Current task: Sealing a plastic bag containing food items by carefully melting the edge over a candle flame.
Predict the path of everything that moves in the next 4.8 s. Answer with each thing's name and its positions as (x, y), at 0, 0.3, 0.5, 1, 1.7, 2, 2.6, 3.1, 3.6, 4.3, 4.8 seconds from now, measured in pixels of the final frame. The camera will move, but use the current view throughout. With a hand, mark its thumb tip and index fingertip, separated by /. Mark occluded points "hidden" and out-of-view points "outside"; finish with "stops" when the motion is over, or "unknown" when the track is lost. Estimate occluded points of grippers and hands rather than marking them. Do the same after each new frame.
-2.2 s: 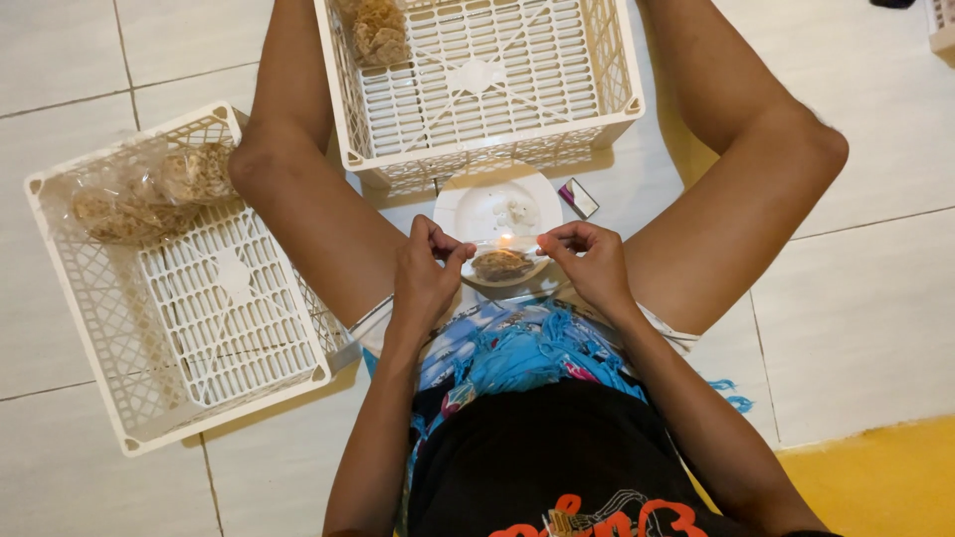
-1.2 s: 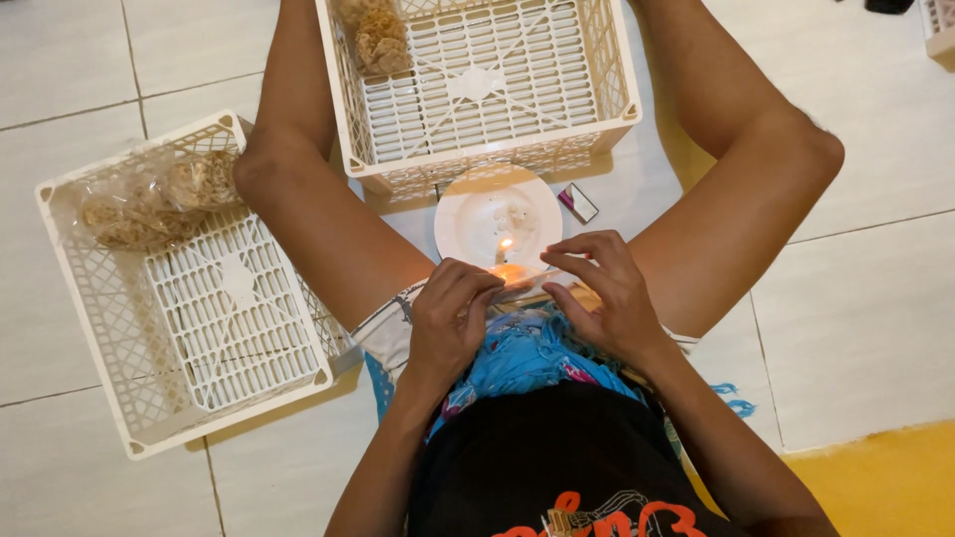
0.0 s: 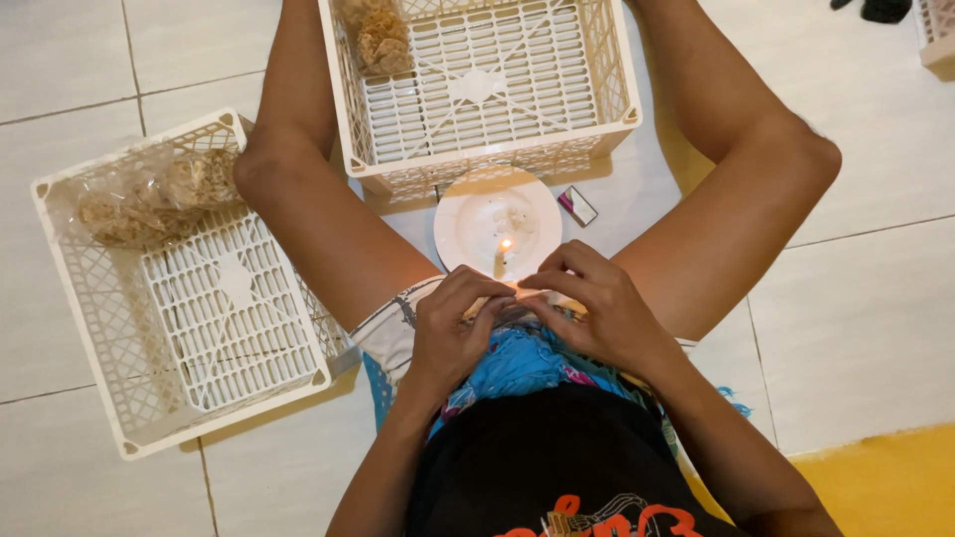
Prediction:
clear plastic bag of brown snacks: (516, 306) (518, 302) (526, 304) (535, 302) (543, 301) (546, 303) (534, 300) (530, 297) (524, 289) (521, 289) (517, 293)
left hand: (506, 294)/(514, 296) (515, 298)/(518, 293) (515, 294)/(515, 296) (522, 292)/(525, 294) (535, 301)/(532, 301) (530, 299)/(528, 302) (522, 292)/(521, 290) (508, 287)/(507, 285) (498, 273)/(495, 278) (491, 280)/(491, 285) (487, 293)/(488, 295)
right hand: (529, 301)/(526, 288) (533, 293)/(531, 296) (540, 300)/(539, 284) (541, 302)/(542, 291) (553, 297)/(549, 293) (546, 303)/(541, 294) (550, 288)/(548, 283) (544, 266)/(541, 272) (526, 242)/(526, 252) (521, 247)/(522, 253) (513, 261)/(517, 266)

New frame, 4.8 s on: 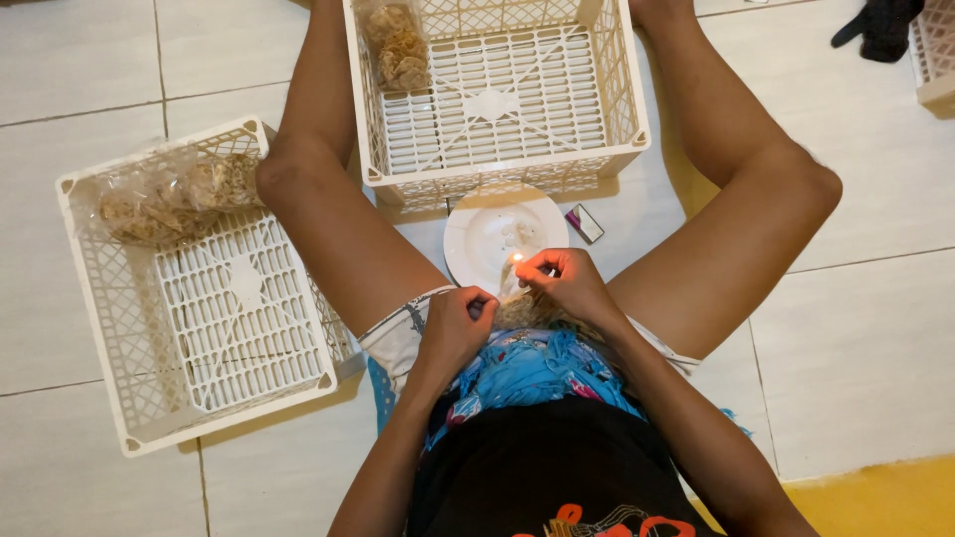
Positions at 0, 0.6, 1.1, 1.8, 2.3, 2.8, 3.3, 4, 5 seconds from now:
clear plastic bag of brown snacks: (524, 307) (526, 317) (536, 324) (505, 284) (490, 281) (481, 278) (489, 279) (505, 278) (543, 294)
left hand: (495, 306)/(495, 308) (519, 316)/(517, 314) (528, 318)/(521, 320) (487, 285)/(483, 285) (464, 270)/(452, 268) (454, 263)/(427, 286) (461, 260)/(434, 282) (480, 260)/(456, 279) (521, 275)/(496, 268)
right hand: (520, 276)/(523, 281) (529, 312)/(527, 297) (539, 316)/(535, 315) (538, 276)/(537, 275) (530, 270)/(533, 268) (525, 266)/(530, 259) (533, 263)/(566, 266) (550, 263)/(591, 266) (589, 283)/(605, 267)

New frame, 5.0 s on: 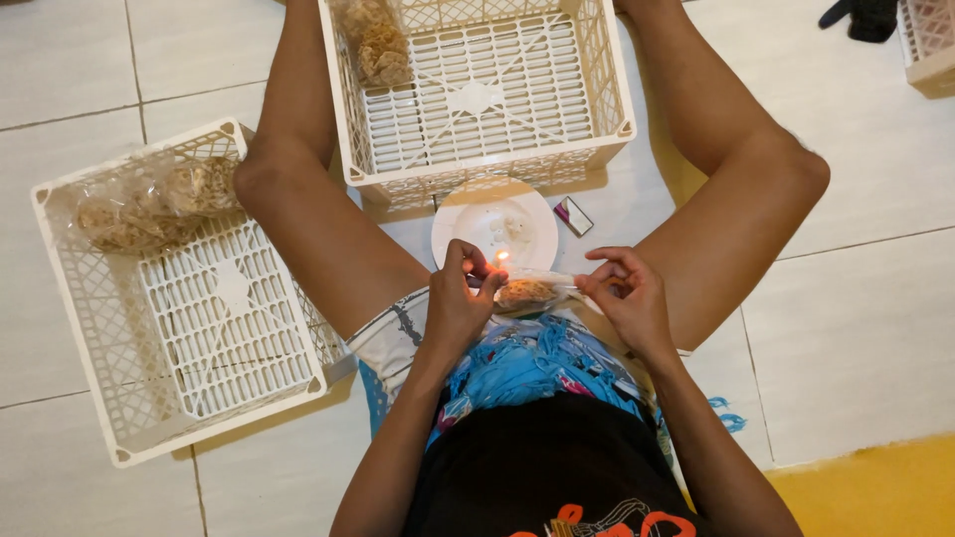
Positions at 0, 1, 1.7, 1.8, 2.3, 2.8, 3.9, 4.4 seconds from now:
clear plastic bag of brown snacks: (527, 292) (511, 323) (519, 310) (516, 310) (520, 309) (521, 317) (517, 296) (520, 297)
left hand: (504, 274)/(478, 268) (510, 317)/(507, 319) (512, 313)/(512, 313) (520, 317)/(515, 300) (516, 306)/(513, 306) (516, 301)/(509, 303) (480, 290)/(480, 292) (473, 300)/(477, 300)
right hand: (573, 279)/(589, 263) (520, 317)/(526, 316) (531, 313)/(531, 315) (526, 314)/(529, 316) (522, 307)/(524, 309) (527, 302)/(524, 300) (541, 261)/(536, 266) (528, 257)/(525, 257)

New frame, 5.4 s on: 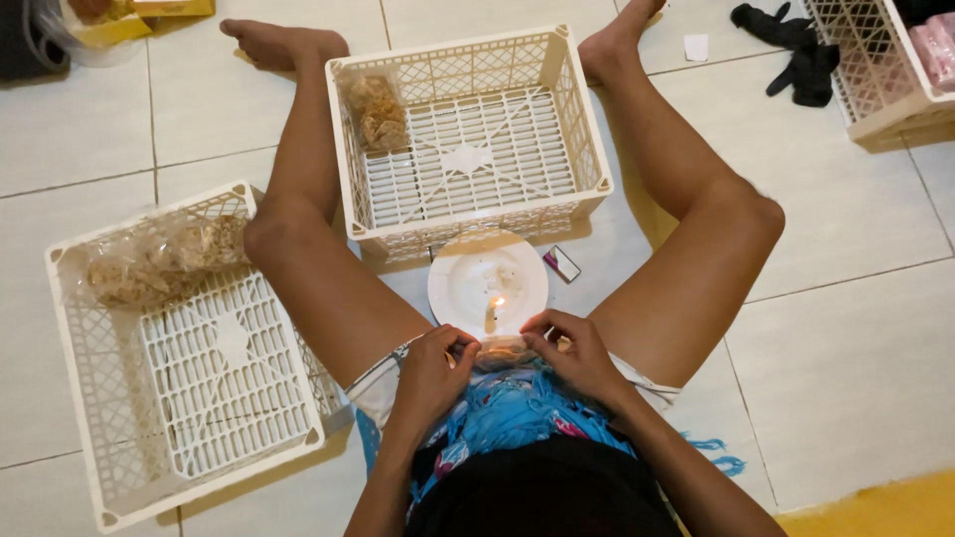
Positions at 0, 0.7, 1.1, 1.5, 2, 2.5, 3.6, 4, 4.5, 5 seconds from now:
clear plastic bag of brown snacks: (503, 354) (502, 348) (503, 344) (493, 346) (474, 329) (479, 327) (492, 329) (490, 329) (504, 329) (526, 346)
left hand: (477, 349)/(475, 353) (471, 335)/(472, 334) (474, 342)/(475, 332) (460, 339)/(463, 335) (442, 310)/(440, 305) (451, 303)/(440, 313) (464, 336)/(459, 319) (461, 321)/(465, 315) (471, 318)/(474, 310) (514, 360)/(493, 328)
right hand: (524, 339)/(522, 328) (531, 349)/(530, 321) (533, 333)/(532, 322) (527, 335)/(525, 326) (511, 322)/(509, 320) (516, 316)/(515, 311) (521, 310)/(521, 308) (524, 306)/(525, 306) (539, 315)/(542, 313) (554, 329)/(551, 324)

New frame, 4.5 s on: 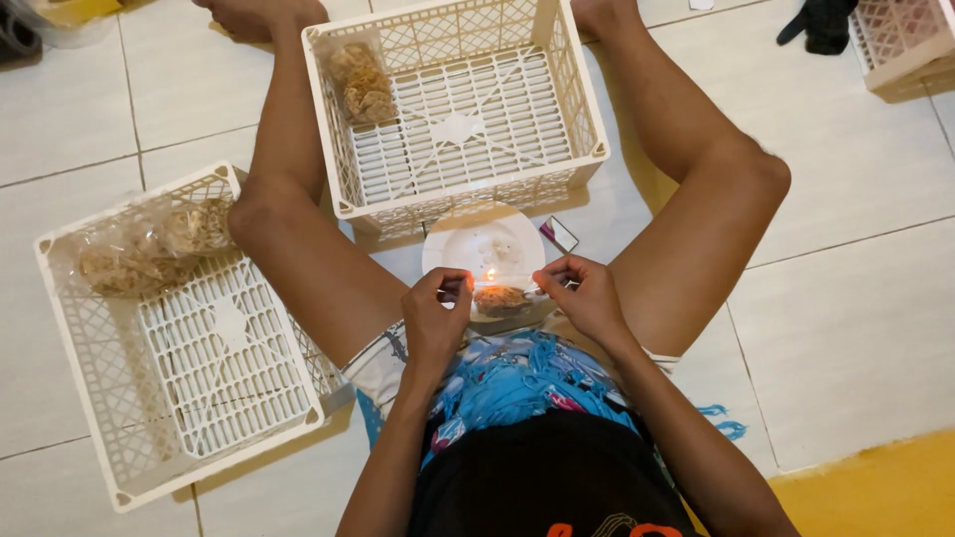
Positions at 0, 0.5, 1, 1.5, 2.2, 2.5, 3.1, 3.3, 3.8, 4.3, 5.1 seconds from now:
clear plastic bag of brown snacks: (501, 297) (523, 313) (525, 313) (521, 321) (518, 325) (516, 321) (501, 305) (488, 304) (465, 302) (466, 300) (491, 304)
left hand: (466, 286)/(469, 278) (510, 328)/(489, 295) (508, 317)/(506, 317) (511, 322)/(507, 324) (513, 320)/(504, 321) (508, 314)/(503, 315) (480, 299)/(473, 296) (468, 293)/(464, 290) (444, 288)/(443, 289) (442, 287)/(444, 285) (471, 286)/(471, 284)
right hand: (537, 281)/(540, 279) (552, 295)/(549, 289) (551, 302)/(546, 302) (532, 322)/(530, 314) (521, 314)/(518, 310) (522, 308)/(517, 306) (532, 293)/(524, 292) (522, 293)/(520, 285) (505, 292)/(508, 294) (508, 288)/(510, 292) (540, 292)/(540, 294)

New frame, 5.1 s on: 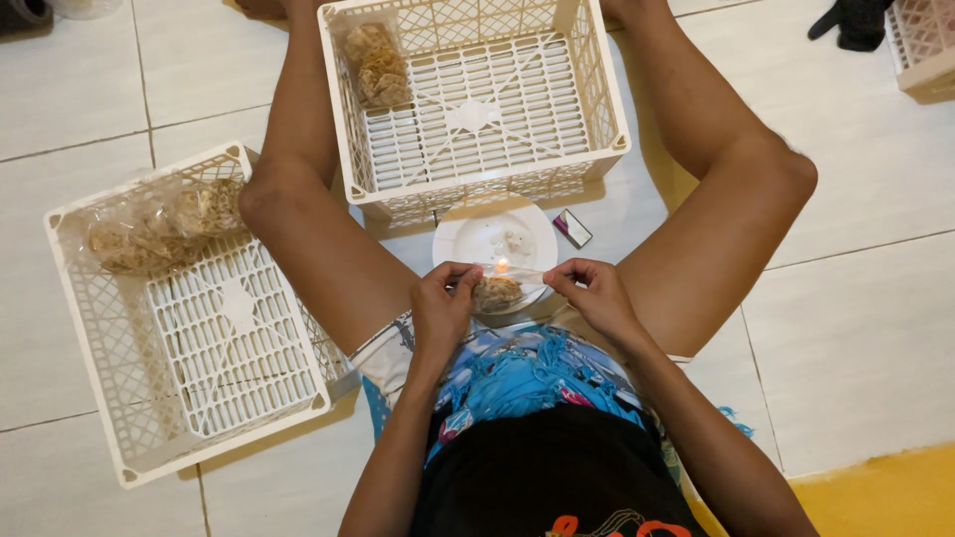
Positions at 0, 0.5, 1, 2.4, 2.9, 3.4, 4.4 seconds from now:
clear plastic bag of brown snacks: (498, 291) (528, 318) (531, 321) (534, 327) (534, 320) (533, 324) (500, 319)
left hand: (478, 272)/(478, 270) (510, 310)/(514, 307) (517, 317)/(521, 315) (523, 318)/(522, 320) (520, 316)/(520, 318) (524, 319)/(524, 322) (476, 307)/(475, 307)
right hand: (549, 280)/(548, 282) (546, 306)/(546, 272) (530, 321)/(531, 309) (535, 323)/(531, 319) (537, 320)/(536, 279) (540, 319)/(541, 274) (531, 292)/(528, 289)

